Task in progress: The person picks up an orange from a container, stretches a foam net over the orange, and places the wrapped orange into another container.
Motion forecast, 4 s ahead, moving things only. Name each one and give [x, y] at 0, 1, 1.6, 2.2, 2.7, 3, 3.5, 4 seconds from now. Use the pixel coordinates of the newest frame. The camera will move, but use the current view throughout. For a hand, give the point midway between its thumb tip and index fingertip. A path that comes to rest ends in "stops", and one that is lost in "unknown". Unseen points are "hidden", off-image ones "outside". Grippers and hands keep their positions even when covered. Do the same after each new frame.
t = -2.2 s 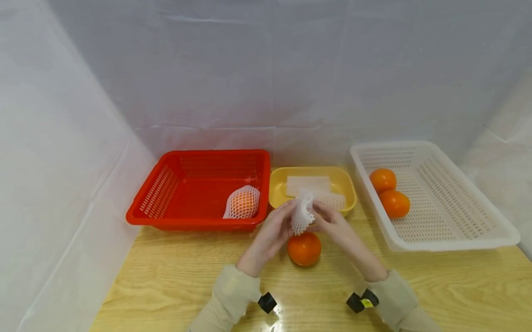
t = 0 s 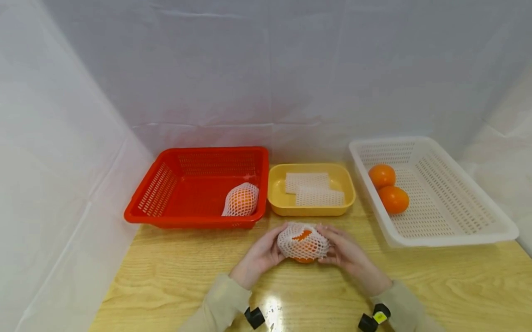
orange: [303, 247] [304, 247] [301, 230] [301, 230] [299, 226] [296, 223] [295, 223] [301, 217]
white foam net: [303, 243] [304, 247] [301, 231] [301, 232] [301, 226] [300, 223] [298, 226] [301, 219]
left hand: [283, 223] [282, 226] [281, 209] [285, 202] [285, 201] [283, 199] [284, 201] [284, 196]
right hand: [309, 225] [308, 230] [310, 214] [303, 215] [303, 213] [305, 210] [306, 208] [294, 213]

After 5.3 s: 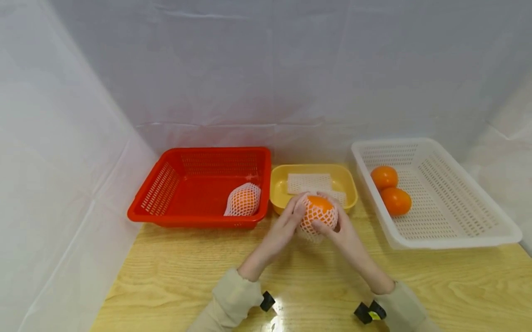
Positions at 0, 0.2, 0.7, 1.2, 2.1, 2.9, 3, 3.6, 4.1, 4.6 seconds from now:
orange: [318, 213] [315, 215] [319, 215] [321, 214] [306, 214] [224, 185] [218, 186] [205, 187] [214, 194] [214, 199]
white foam net: [317, 218] [314, 218] [317, 220] [320, 217] [304, 215] [223, 187] [217, 188] [205, 188] [215, 195] [215, 200]
left hand: [300, 197] [303, 201] [303, 203] [308, 206] [298, 209] [222, 181] [215, 181] [203, 183] [210, 191] [211, 192]
right hand: [306, 207] [305, 210] [308, 206] [313, 202] [315, 204] [383, 190] [383, 192] [379, 195] [381, 200] [381, 202]

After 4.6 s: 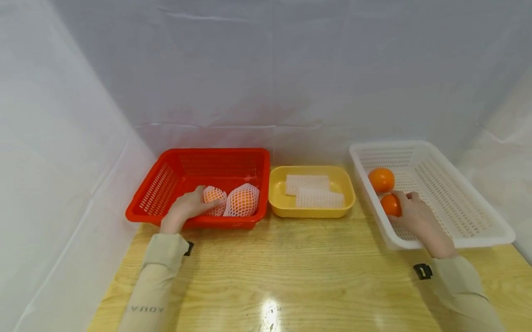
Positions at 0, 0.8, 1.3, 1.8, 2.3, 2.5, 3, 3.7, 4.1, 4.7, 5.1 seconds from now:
orange: [392, 205] [395, 193] [355, 195] [322, 206] [313, 216] [311, 223] [305, 240] [303, 245] stops
left hand: [209, 193] [207, 177] [249, 172] [302, 200] [307, 210] [306, 216] [302, 233] stops
right hand: [379, 203] [381, 189] [345, 193] [318, 203] [307, 214] [305, 220] [299, 235] [299, 239] [309, 213] [318, 191] [313, 193]

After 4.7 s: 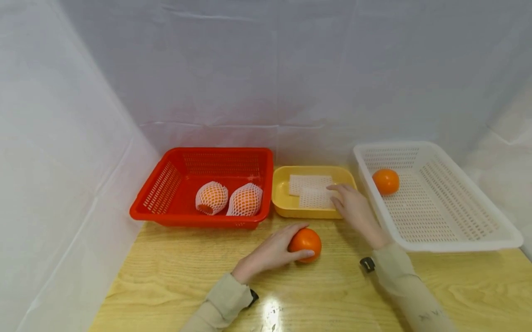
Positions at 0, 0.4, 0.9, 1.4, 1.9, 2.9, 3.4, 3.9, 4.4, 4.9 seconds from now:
white foam net: [322, 198] [319, 197] [318, 186] [325, 179] [325, 185] [320, 205] [309, 218] [318, 212] [313, 226] [307, 236]
left hand: [302, 234] [303, 236] [303, 235] [298, 217] [291, 197] [292, 196] [300, 202] [298, 201] [290, 208] [285, 218]
right hand: [321, 192] [316, 194] [319, 182] [325, 178] [319, 187] unknown

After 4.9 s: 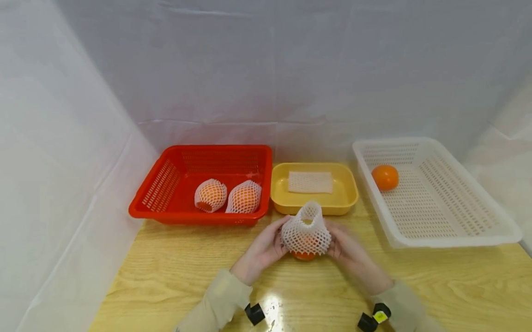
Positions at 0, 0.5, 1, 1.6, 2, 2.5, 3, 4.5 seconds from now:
orange: [305, 245] [305, 245] [305, 245] [302, 235] [304, 231] [302, 229] [301, 223] [297, 214]
white foam net: [306, 232] [305, 238] [304, 241] [302, 235] [304, 231] [301, 229] [300, 225] [298, 220]
left hand: [284, 215] [283, 222] [285, 226] [283, 217] [284, 210] [288, 206] [288, 206] [284, 203]
right hand: [312, 221] [311, 223] [310, 230] [311, 221] [308, 219] [306, 214] [306, 207] [307, 201]

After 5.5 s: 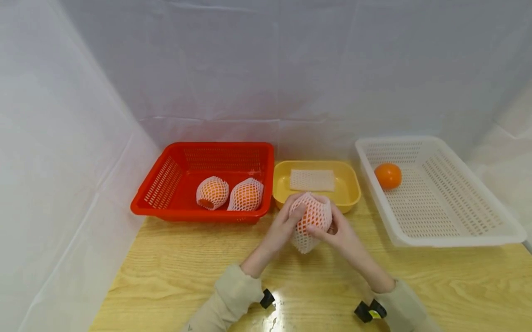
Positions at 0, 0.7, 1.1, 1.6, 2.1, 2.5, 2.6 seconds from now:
orange: [311, 216] [311, 212] [309, 212] [308, 212] [305, 214] [291, 204] [277, 196]
white foam net: [310, 221] [311, 217] [308, 217] [308, 218] [306, 218] [293, 209] [279, 200]
left hand: [299, 197] [298, 194] [303, 200] [303, 201] [304, 203] [290, 195] [280, 189]
right hand: [301, 211] [306, 204] [303, 207] [303, 208] [304, 211] [325, 194] [338, 182]

